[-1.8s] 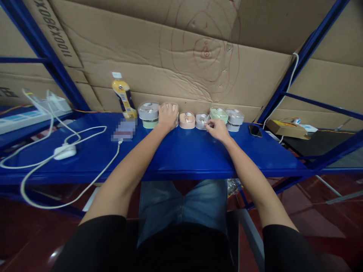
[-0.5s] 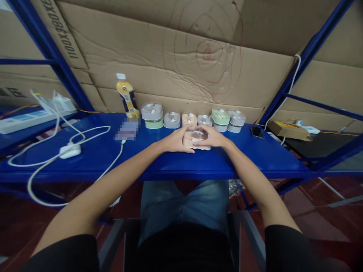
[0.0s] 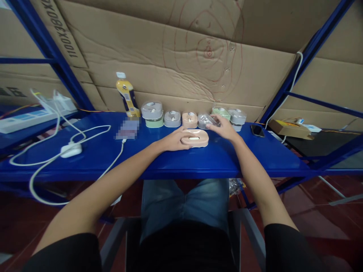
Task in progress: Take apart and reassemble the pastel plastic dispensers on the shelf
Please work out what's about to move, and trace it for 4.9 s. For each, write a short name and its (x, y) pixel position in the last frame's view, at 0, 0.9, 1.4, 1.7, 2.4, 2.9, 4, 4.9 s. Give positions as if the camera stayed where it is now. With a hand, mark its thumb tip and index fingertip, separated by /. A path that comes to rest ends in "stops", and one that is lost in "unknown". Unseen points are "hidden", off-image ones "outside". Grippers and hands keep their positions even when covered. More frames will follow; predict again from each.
pink plastic dispenser: (195, 138) (191, 132) (195, 139) (196, 140) (205, 113) stops
gray plastic dispenser: (172, 119) (172, 119) (172, 119) (172, 119) (172, 119) (171, 119) (199, 139) (184, 130)
clear plastic lid: (212, 121) (210, 122) (198, 134) (198, 136) (222, 124) (239, 116) (199, 133) (216, 132)
left hand: (192, 147)/(197, 133) (190, 140)/(190, 127) (195, 150)/(197, 126) (196, 150)/(198, 128) (210, 116)/(198, 108) (189, 112)/(185, 110) (197, 150)/(198, 126) (184, 135)/(181, 133)
right hand: (204, 127)/(206, 118) (205, 131)/(206, 121) (194, 147)/(190, 129) (195, 149)/(190, 130) (235, 104)/(226, 112) (233, 105)/(225, 113) (196, 142)/(194, 127) (212, 141)/(212, 131)

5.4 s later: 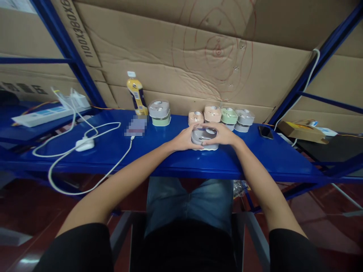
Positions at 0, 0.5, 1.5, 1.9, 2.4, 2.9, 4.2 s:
gray plastic dispenser: (204, 138) (203, 138) (201, 138) (200, 138) (203, 139) (200, 127) (197, 112)
clear plastic lid: (206, 134) (203, 135) (201, 136) (201, 136) (203, 135) (219, 125) (229, 116)
left hand: (204, 149)/(203, 124) (203, 150)/(203, 128) (202, 148)/(200, 130) (201, 150)/(199, 133) (201, 150)/(203, 128) (197, 136)/(195, 116) (173, 113)/(157, 101)
right hand: (203, 145)/(198, 127) (199, 149)/(194, 129) (196, 145)/(195, 128) (196, 145)/(196, 129) (199, 147)/(197, 127) (210, 129)/(210, 119) (229, 108)/(221, 116)

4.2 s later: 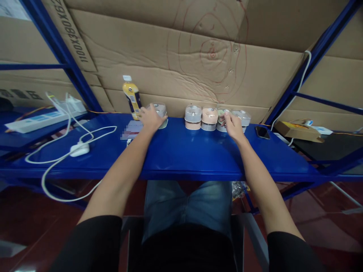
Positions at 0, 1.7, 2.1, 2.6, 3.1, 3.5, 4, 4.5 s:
gray plastic dispenser: (159, 111) (193, 133) (187, 129) (199, 139) (201, 140) (201, 140) (190, 139) (177, 124)
clear plastic lid: (225, 118) (224, 130) (222, 131) (201, 136) (202, 136) (202, 137) (208, 129) (210, 130)
left hand: (170, 116)/(153, 105) (190, 139)/(189, 136) (186, 136)/(183, 132) (202, 149)/(199, 126) (201, 151)/(200, 125) (201, 154)/(200, 127) (190, 150)/(185, 133) (184, 130)/(176, 121)
right hand: (225, 110)/(217, 118) (216, 136)/(220, 132) (218, 140)/(221, 129) (199, 147)/(194, 129) (199, 148)/(193, 131) (199, 150)/(193, 132) (201, 141)/(200, 124) (202, 133)/(202, 130)

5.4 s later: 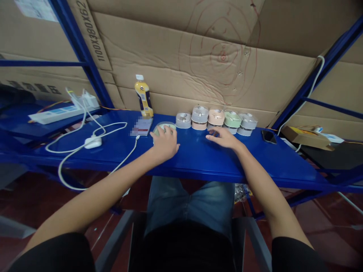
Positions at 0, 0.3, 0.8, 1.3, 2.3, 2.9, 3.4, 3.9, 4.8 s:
green plastic dispenser: (164, 129) (203, 142) (206, 143) (201, 134) (208, 141) (209, 143) (209, 143) stops
clear plastic lid: (214, 134) (206, 138) (217, 131) (225, 131) (209, 136) stops
left hand: (179, 143)/(174, 129) (200, 152)/(204, 139) (203, 152)/(206, 134) (199, 140)/(198, 137) (207, 153)/(209, 127) (206, 155)/(209, 129) stops
right hand: (204, 138)/(205, 133) (201, 153)/(198, 131) (212, 139)/(214, 131) (219, 136)/(223, 130) (203, 147)/(201, 131) (203, 147)/(202, 134) (204, 148)/(203, 134) (203, 147)/(205, 135) (205, 148)/(206, 135)

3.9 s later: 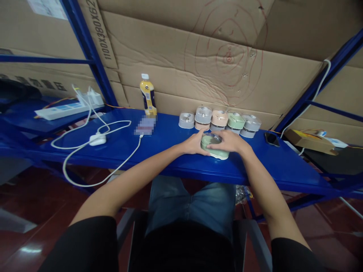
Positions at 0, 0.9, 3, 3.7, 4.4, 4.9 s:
pink plastic dispenser: (220, 119) (220, 119) (220, 119) (219, 118) (204, 115) (204, 115)
gray plastic dispenser: (203, 116) (203, 116) (203, 116) (203, 115) (188, 113) (189, 112)
gray plastic dispenser: (187, 121) (187, 121) (187, 121) (189, 124) (175, 122) (173, 121)
green plastic dispenser: (214, 146) (214, 146) (186, 111) (187, 113) (171, 111) (172, 110)
pink plastic dispenser: (201, 126) (201, 126) (201, 126) (203, 126) (189, 125) (190, 123)
gray plastic dispenser: hidden hidden (217, 128) (217, 129) (203, 127) (204, 126)
green plastic dispenser: (236, 121) (236, 121) (236, 121) (235, 121) (221, 118) (221, 118)
gray plastic dispenser: (234, 131) (234, 131) (234, 131) (232, 131) (218, 130) (218, 129)
gray plastic dispenser: (252, 123) (252, 123) (252, 123) (251, 123) (236, 121) (236, 120)
gray plastic dispenser: (248, 134) (248, 134) (248, 134) (248, 134) (235, 132) (236, 127)
left hand: (211, 157)/(211, 128) (212, 156)/(212, 129) (189, 115)/(175, 108) (186, 111)/(181, 108) (170, 106)/(165, 110) (173, 107)/(163, 107)
right hand: (206, 148)/(208, 136) (207, 148)/(209, 136) (260, 121)/(260, 122) (258, 118)/(254, 120) (237, 119)/(242, 118) (229, 125)/(240, 116)

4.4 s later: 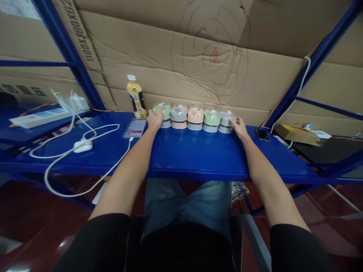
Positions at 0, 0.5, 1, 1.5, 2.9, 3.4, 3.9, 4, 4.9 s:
gray plastic dispenser: (227, 119) (227, 118) (231, 102) (198, 136) (185, 128) (195, 133) (200, 138) (200, 138) (197, 139)
clear plastic lid: hidden hidden hidden hidden (220, 134) (219, 125) (202, 134) (202, 134) (198, 137)
left hand: (161, 108)/(156, 112) (164, 108)/(154, 109) (191, 110)/(183, 102) (193, 145)/(195, 126) (186, 133)/(180, 132) (195, 142)/(192, 127) (202, 150)/(199, 125) (201, 151)/(200, 126) (195, 154)/(195, 130)
right hand: (229, 117)/(234, 116) (221, 124)/(232, 113) (230, 110)/(238, 102) (207, 148)/(199, 128) (217, 143)/(217, 132) (214, 134)/(213, 122) (197, 144)/(195, 130) (197, 144)/(195, 129) (201, 153)/(196, 131)

